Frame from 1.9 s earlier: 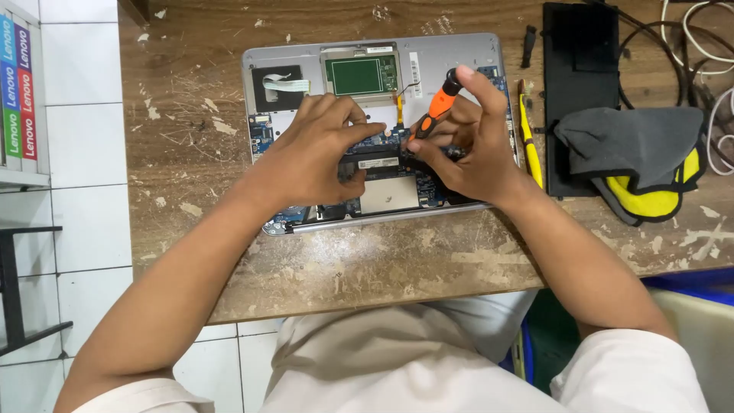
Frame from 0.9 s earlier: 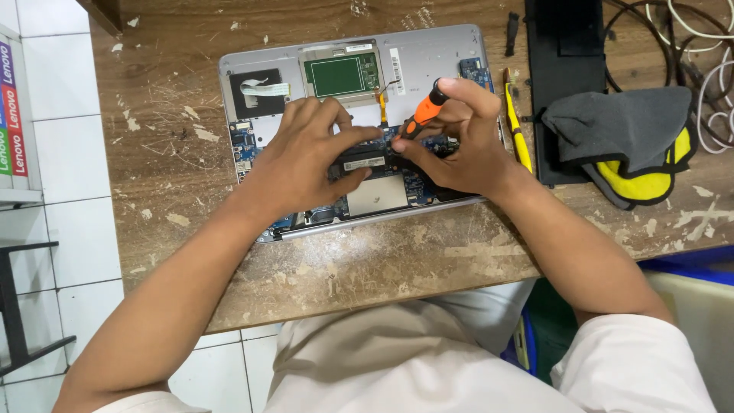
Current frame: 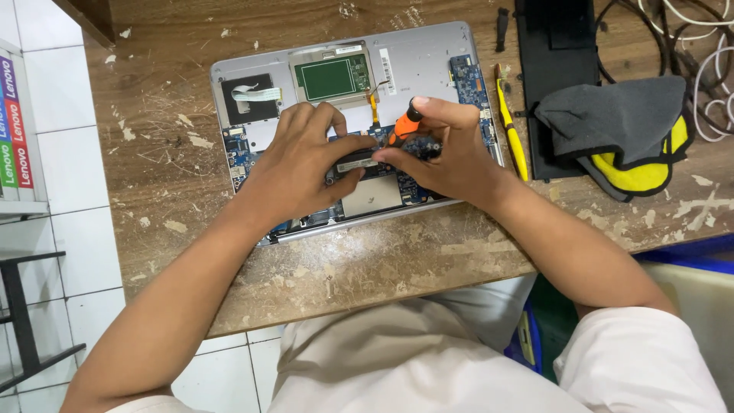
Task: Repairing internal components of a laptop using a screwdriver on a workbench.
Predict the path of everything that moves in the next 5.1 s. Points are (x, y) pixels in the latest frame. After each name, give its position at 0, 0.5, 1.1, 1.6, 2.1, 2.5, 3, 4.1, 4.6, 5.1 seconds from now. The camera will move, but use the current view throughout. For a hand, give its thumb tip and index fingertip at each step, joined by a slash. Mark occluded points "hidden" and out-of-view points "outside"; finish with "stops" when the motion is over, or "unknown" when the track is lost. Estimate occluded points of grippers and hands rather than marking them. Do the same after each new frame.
orange and black screwdriver: (405, 125) (397, 129) (395, 145) (390, 152) (395, 133) (398, 138) (397, 138) (396, 151) (395, 144) (395, 143)
left hand: (361, 174)/(371, 141) (359, 177)/(366, 153) stops
right hand: (383, 161)/(421, 112) (383, 158)/(408, 112) (381, 168)/(401, 130) (382, 167)/(390, 130) (390, 152)/(405, 107) (391, 158)/(398, 108) (392, 162)/(390, 110) (386, 166)/(381, 118) (388, 162)/(384, 112) (388, 162)/(383, 111)

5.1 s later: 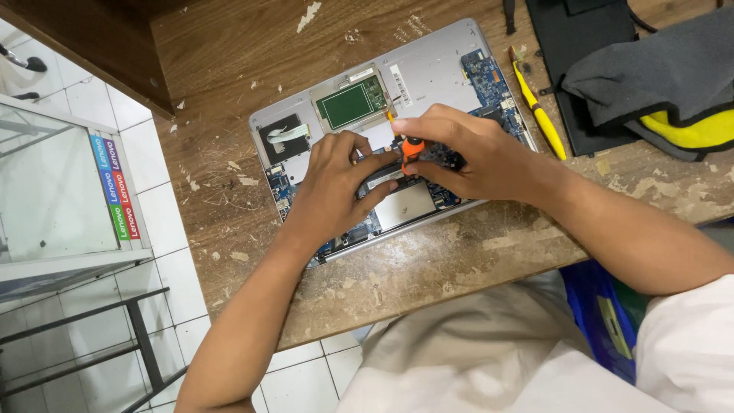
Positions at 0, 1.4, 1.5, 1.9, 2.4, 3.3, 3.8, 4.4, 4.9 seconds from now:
right hand: (410, 168)/(392, 123) (416, 168)/(393, 120) (417, 175)/(392, 127) (413, 173)/(387, 134) (404, 179)/(385, 142) (408, 173)/(389, 139) (408, 165)/(392, 125) (411, 156)/(393, 110) (418, 162)/(402, 114)

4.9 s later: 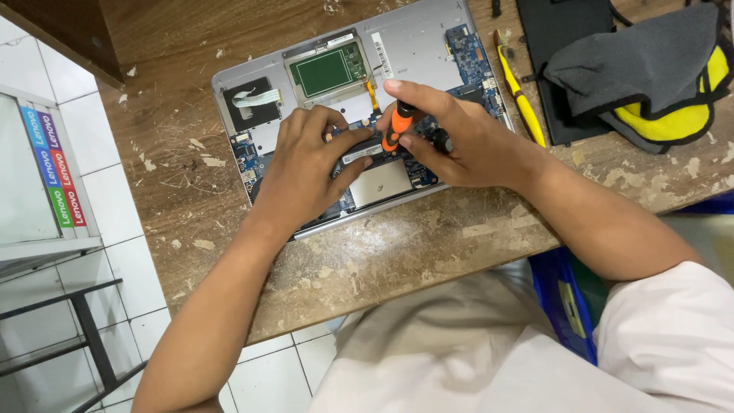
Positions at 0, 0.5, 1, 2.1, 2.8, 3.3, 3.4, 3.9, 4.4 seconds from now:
left hand: (370, 163)/(370, 131) (371, 164)/(370, 132) (370, 164)/(369, 131) (375, 174)/(369, 137) (365, 177)/(372, 136) (349, 176)/(373, 138) stops
right hand: (402, 144)/(390, 89) (402, 147)/(392, 90) (402, 141)/(390, 87) (406, 148)/(391, 96) (395, 156)/(387, 115) (396, 151)/(390, 103) (402, 147)/(392, 91) (405, 146)/(392, 89) (403, 142)/(391, 84)

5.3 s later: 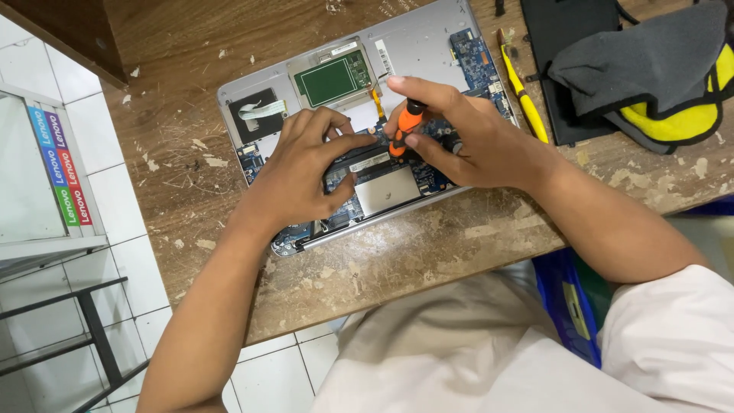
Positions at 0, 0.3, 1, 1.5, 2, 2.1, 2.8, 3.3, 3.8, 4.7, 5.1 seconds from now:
right hand: (409, 143)/(394, 86) (397, 153)/(389, 106) (402, 153)/(387, 104) (397, 157)/(387, 110) (409, 138)/(395, 86) (402, 147)/(391, 101) (398, 153)/(390, 105) (398, 155)/(390, 106) (399, 161)/(386, 113) (398, 153)/(392, 103) (397, 153)/(386, 107)

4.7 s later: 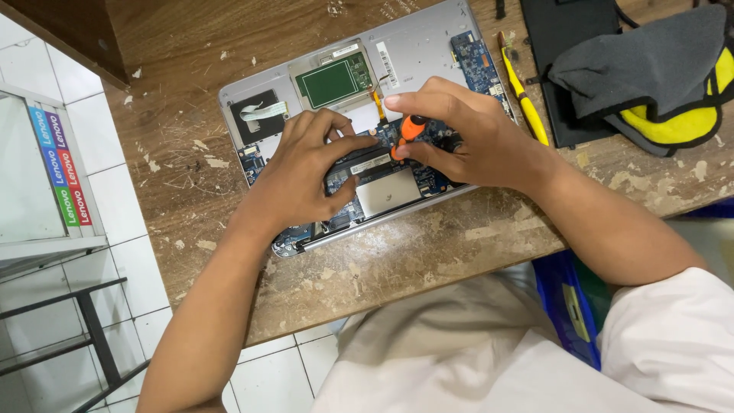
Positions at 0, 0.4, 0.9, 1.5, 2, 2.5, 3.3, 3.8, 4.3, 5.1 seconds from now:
orange and black screwdriver: (409, 131) (408, 133) (405, 133) (402, 132) (402, 136) (401, 140) (400, 138) (399, 132) (401, 135) (401, 118)
right hand: (399, 155)/(393, 105) (398, 155)/(388, 109) (400, 155)/(391, 108) (408, 153)/(388, 105) (405, 155)/(389, 111) (398, 168)/(385, 120) (396, 164)/(387, 117) (400, 152)/(389, 112) (397, 151)/(388, 110) (401, 141)/(410, 72)

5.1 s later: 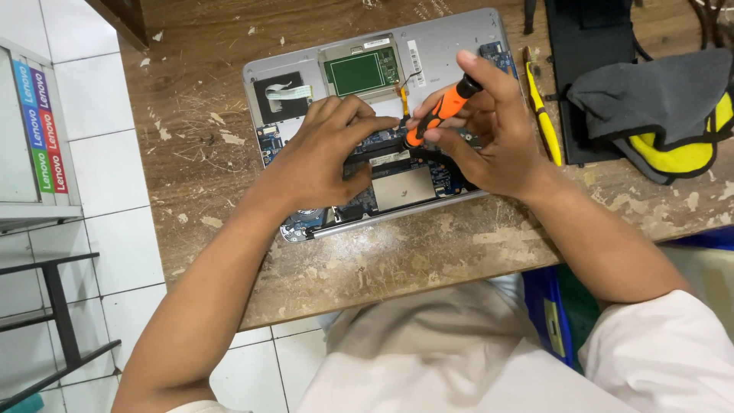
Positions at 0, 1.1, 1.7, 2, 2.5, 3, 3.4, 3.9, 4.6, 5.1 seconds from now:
orange and black screwdriver: (440, 111) (376, 112) (372, 118) (367, 117) (366, 106) (368, 116) (357, 122) (357, 118) (363, 115) (361, 113)
left hand: (367, 171)/(396, 123) (377, 172)/(369, 141) (383, 174)/(378, 136) (386, 171)/(381, 134) (374, 167)/(386, 75) (372, 133)/(370, 74) (383, 132)/(366, 97) (380, 128)/(364, 94) (367, 126)/(375, 92) (363, 123)/(367, 92)
right hand: (433, 136)/(462, 66) (366, 134)/(375, 82) (352, 137)/(364, 97) (362, 134)/(352, 94) (367, 128)/(349, 69) (373, 143)/(367, 88) (359, 144)/(354, 113) (358, 142)/(356, 123) (366, 137)/(351, 133) (364, 142)/(350, 131)

